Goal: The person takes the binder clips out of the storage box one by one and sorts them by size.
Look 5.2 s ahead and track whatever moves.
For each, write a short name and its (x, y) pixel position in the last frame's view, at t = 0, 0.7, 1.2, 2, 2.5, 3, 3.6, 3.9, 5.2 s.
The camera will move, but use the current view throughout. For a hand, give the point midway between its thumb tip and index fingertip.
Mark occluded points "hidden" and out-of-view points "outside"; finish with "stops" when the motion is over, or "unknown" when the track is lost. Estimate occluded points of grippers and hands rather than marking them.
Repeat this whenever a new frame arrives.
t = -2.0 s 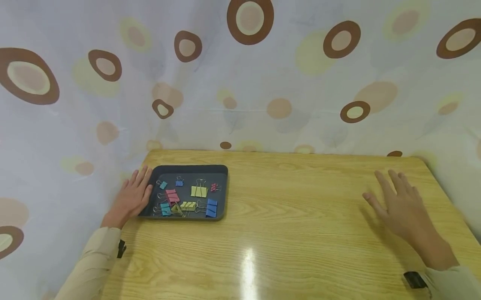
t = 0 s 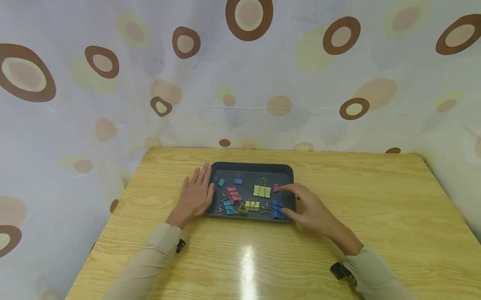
large blue binder clip: (277, 209) (280, 210) (280, 210) (282, 208) (280, 206) (285, 194) (308, 180) (315, 175) (318, 178)
right hand: (284, 198) (279, 206) (280, 208) (283, 207) (281, 203) (289, 191) (311, 177) (317, 172) (320, 174)

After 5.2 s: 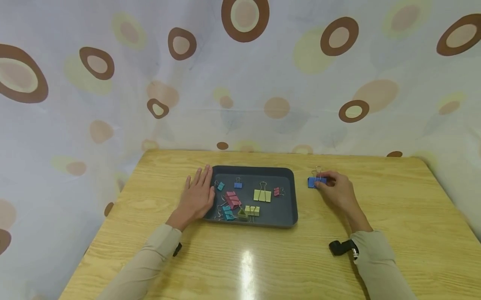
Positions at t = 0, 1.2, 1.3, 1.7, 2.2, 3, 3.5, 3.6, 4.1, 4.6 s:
large yellow binder clip: (262, 196) (262, 196) (262, 196) (262, 196) (262, 196) (262, 196) (263, 197) (264, 196) (268, 196) (280, 189)
right hand: (320, 178) (318, 167) (313, 168) (292, 178) (276, 189) (269, 195) (271, 195) (271, 194) (275, 190) (287, 185)

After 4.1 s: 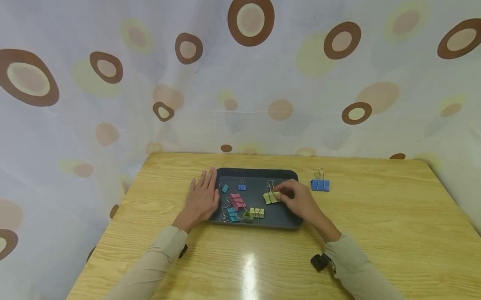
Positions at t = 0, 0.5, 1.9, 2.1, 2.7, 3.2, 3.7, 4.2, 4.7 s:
large yellow binder clip: (272, 197) (285, 191) (334, 177) (342, 178) (348, 185) stops
right hand: (280, 192) (292, 186) (341, 175) (348, 176) (356, 181) (355, 182) (355, 182) (360, 177) (346, 174)

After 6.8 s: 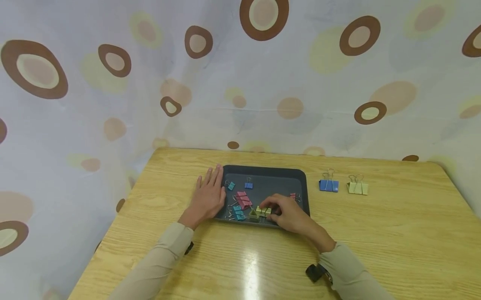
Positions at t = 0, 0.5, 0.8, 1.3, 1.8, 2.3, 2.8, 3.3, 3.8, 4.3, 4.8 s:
medium yellow binder clip: (264, 212) (264, 210) (267, 206) (270, 202) (276, 202) (287, 203) (303, 203) (322, 206) (332, 209) stops
right hand: (268, 211) (269, 207) (272, 203) (276, 196) (281, 198) (293, 199) (307, 200) (326, 200) (334, 204) (336, 206) (341, 198)

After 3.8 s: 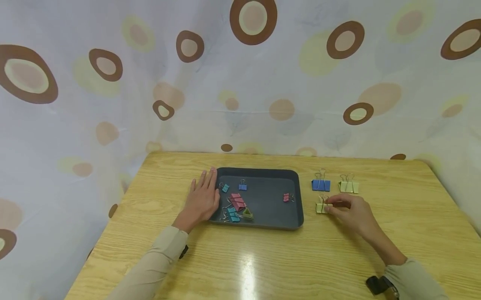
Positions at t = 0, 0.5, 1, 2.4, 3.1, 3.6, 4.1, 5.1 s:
medium yellow binder clip: (248, 215) (248, 215) (248, 215) (248, 215) (247, 214) (252, 213) (263, 210) (304, 211)
right hand: (327, 203) (328, 205) (333, 197) (268, 207) (250, 211) (255, 209) (266, 208) (308, 206)

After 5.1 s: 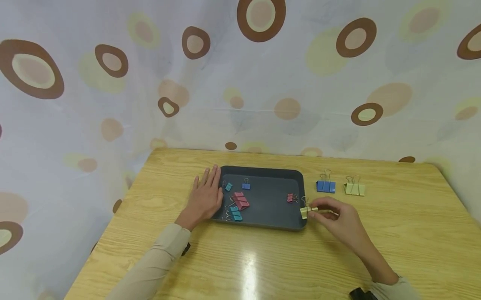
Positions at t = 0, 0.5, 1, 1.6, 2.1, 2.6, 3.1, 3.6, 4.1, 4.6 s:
medium yellow binder clip: (308, 212) (333, 211) (358, 211) (360, 215) stops
right hand: (312, 207) (336, 205) (360, 206) (362, 210) (368, 204) (345, 203) (315, 198) (296, 195) (291, 195) (291, 197)

